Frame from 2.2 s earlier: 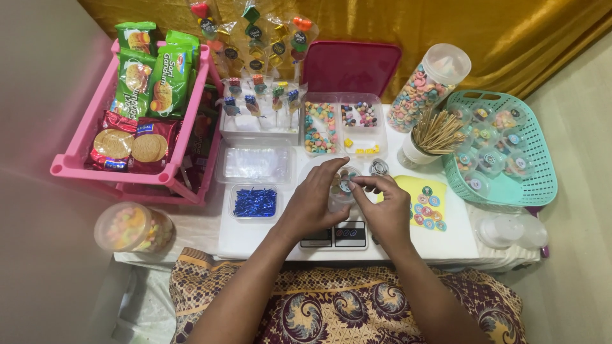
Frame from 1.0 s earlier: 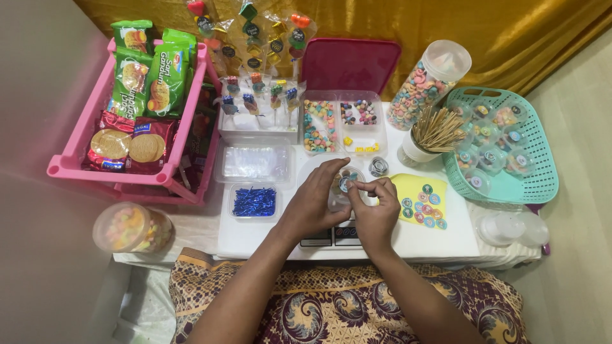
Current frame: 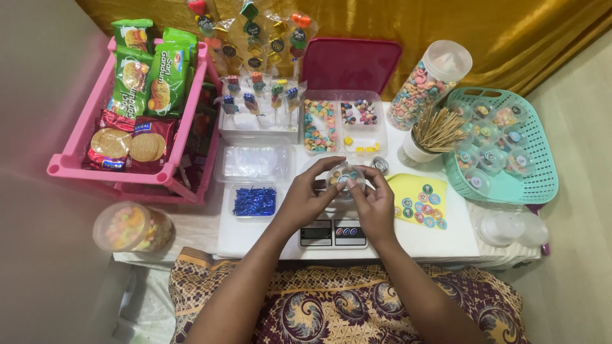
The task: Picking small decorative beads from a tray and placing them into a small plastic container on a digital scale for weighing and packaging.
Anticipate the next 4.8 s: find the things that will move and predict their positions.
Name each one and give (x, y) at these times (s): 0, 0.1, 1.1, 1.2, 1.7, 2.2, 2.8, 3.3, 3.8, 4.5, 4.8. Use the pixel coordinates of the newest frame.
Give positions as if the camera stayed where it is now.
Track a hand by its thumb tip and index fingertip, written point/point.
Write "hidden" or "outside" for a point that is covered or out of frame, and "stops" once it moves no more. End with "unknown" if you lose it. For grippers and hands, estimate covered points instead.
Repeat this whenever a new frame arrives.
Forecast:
left hand: (342, 185)/(344, 158) (339, 183)/(340, 158) (339, 182)/(337, 170) stops
right hand: (349, 182)/(355, 168) (345, 185)/(352, 166) (340, 195)/(347, 176) (340, 194)/(345, 177) (338, 195)/(345, 175) (337, 196)/(345, 175) (338, 195)/(344, 177) (343, 187)/(345, 176) (337, 191)/(344, 179) (339, 192)/(345, 178) (343, 185)/(345, 178)

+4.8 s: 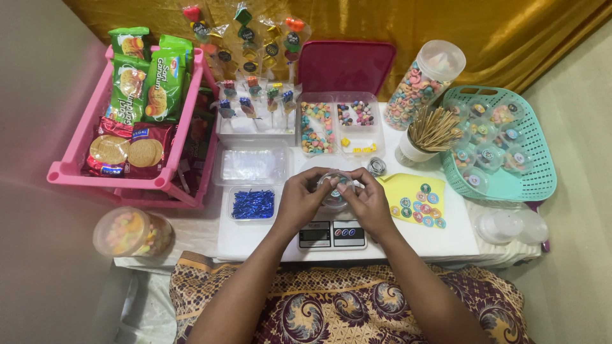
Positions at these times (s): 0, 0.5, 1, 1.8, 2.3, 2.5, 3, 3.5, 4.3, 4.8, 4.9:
clear lidded cup with round sticker: (336, 188) (335, 187) (337, 190) (336, 193) (332, 185) (335, 184) (419, 160) (509, 184) (496, 184) stops
left hand: (333, 182)/(334, 175) (333, 180)/(335, 174) (333, 182)/(334, 176) (335, 184)/(334, 178) (325, 164)/(328, 167) (322, 162)/(329, 165) (321, 165)/(331, 172) (326, 170)/(333, 173) (326, 172)/(333, 175) (331, 180)/(333, 190) (332, 183)/(333, 192)
right hand: (340, 186)/(342, 179) (338, 189)/(342, 179) (331, 198)/(342, 181) (338, 191)/(345, 183) (327, 209)/(339, 161) (329, 205)/(341, 161) (409, 182)/(436, 136) (500, 193)/(527, 178) (517, 184)/(513, 174) (414, 164)/(409, 158) (380, 166)/(375, 159)

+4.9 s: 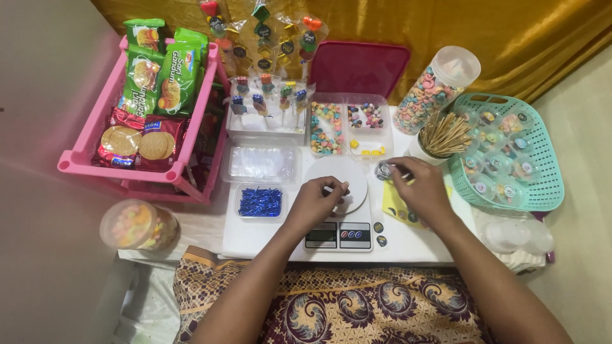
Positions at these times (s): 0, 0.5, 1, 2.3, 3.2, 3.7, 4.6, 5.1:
clear plastic cup with hinged lid: hidden hidden hidden (527, 238) (535, 238) (548, 240) (400, 203) (322, 169)
left hand: (344, 186)/(345, 196) (345, 191)/(345, 200) (350, 193)/(347, 204) (351, 194)/(348, 205) (351, 194)/(347, 206) (351, 195)/(346, 208) (388, 230)/(381, 186) (347, 176)/(316, 149)
right hand: (393, 171)/(388, 164) (346, 154)/(347, 146) (505, 215)/(524, 202) (516, 242)/(545, 227) (523, 242)/(556, 231) (530, 243)/(573, 240) (392, 222)/(425, 212) (354, 169)/(356, 162)

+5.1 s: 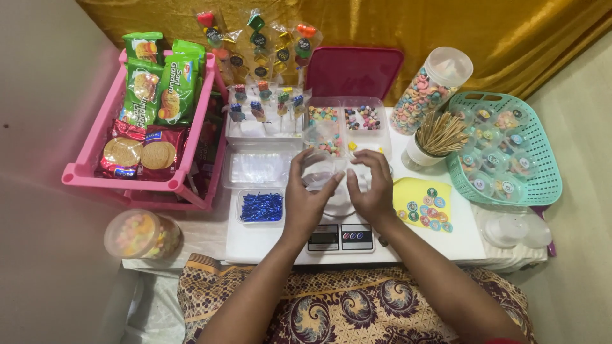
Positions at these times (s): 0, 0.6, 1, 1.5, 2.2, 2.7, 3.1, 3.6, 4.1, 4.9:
clear plastic cup with hinged lid: (318, 170) (307, 167) (309, 168) (316, 169) (319, 171) (318, 170) (320, 173) (324, 174) (327, 175) (328, 178)
small clear plastic spoon: hidden hidden (356, 116) (362, 123) (362, 125) (364, 130) (336, 167) (340, 170) (343, 174) (345, 175)
left hand: (343, 175)/(312, 150) (332, 167)/(300, 148) (334, 169)/(302, 149) (340, 173)/(310, 151) (345, 177)/(315, 151) (345, 182)/(313, 155) (343, 184)/(313, 157) (348, 187)/(318, 158) (350, 191)/(321, 161) (350, 192)/(325, 161)
right hand: (350, 169)/(351, 162) (344, 148)/(345, 139) (373, 133)/(366, 125) (378, 136)/(370, 131) (379, 137)/(372, 131) (389, 146)/(379, 138) (375, 177)/(361, 171) (380, 177)/(366, 170) (379, 181)/(366, 175) (379, 182)/(366, 177)

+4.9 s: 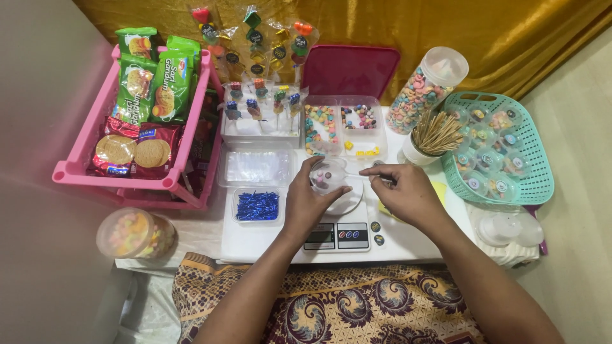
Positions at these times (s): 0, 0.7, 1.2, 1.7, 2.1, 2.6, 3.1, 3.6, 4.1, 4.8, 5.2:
small clear plastic spoon: (343, 173) (344, 175) (344, 175) (367, 121) (362, 124) (362, 124) (363, 127) (358, 162) (348, 175) stops
right hand: (378, 181)/(364, 176) (378, 185)/(368, 180) (379, 180)/(366, 172) (399, 142)/(387, 131) (381, 136)/(373, 131) (382, 138)/(375, 131) (388, 142)/(380, 135) (395, 174)/(381, 163) (389, 184)/(371, 177) stops

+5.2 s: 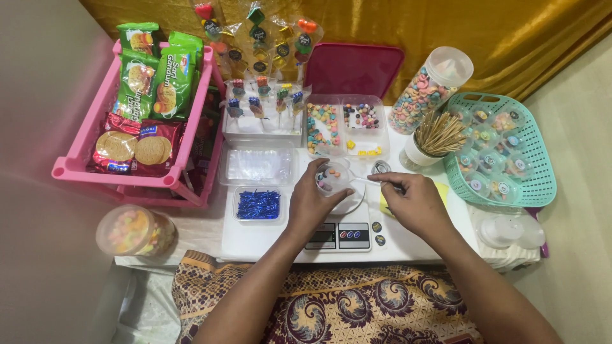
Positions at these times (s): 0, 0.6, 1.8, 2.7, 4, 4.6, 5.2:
small clear plastic spoon: (351, 178) (351, 178) (346, 182) (371, 125) (359, 121) (357, 152) (350, 176)
right hand: (391, 188)/(374, 181) (389, 189)/(373, 182) (383, 193)/(367, 185) (397, 146)/(386, 134) (381, 134)/(373, 128) (394, 162)/(379, 153) (392, 187)/(372, 179)

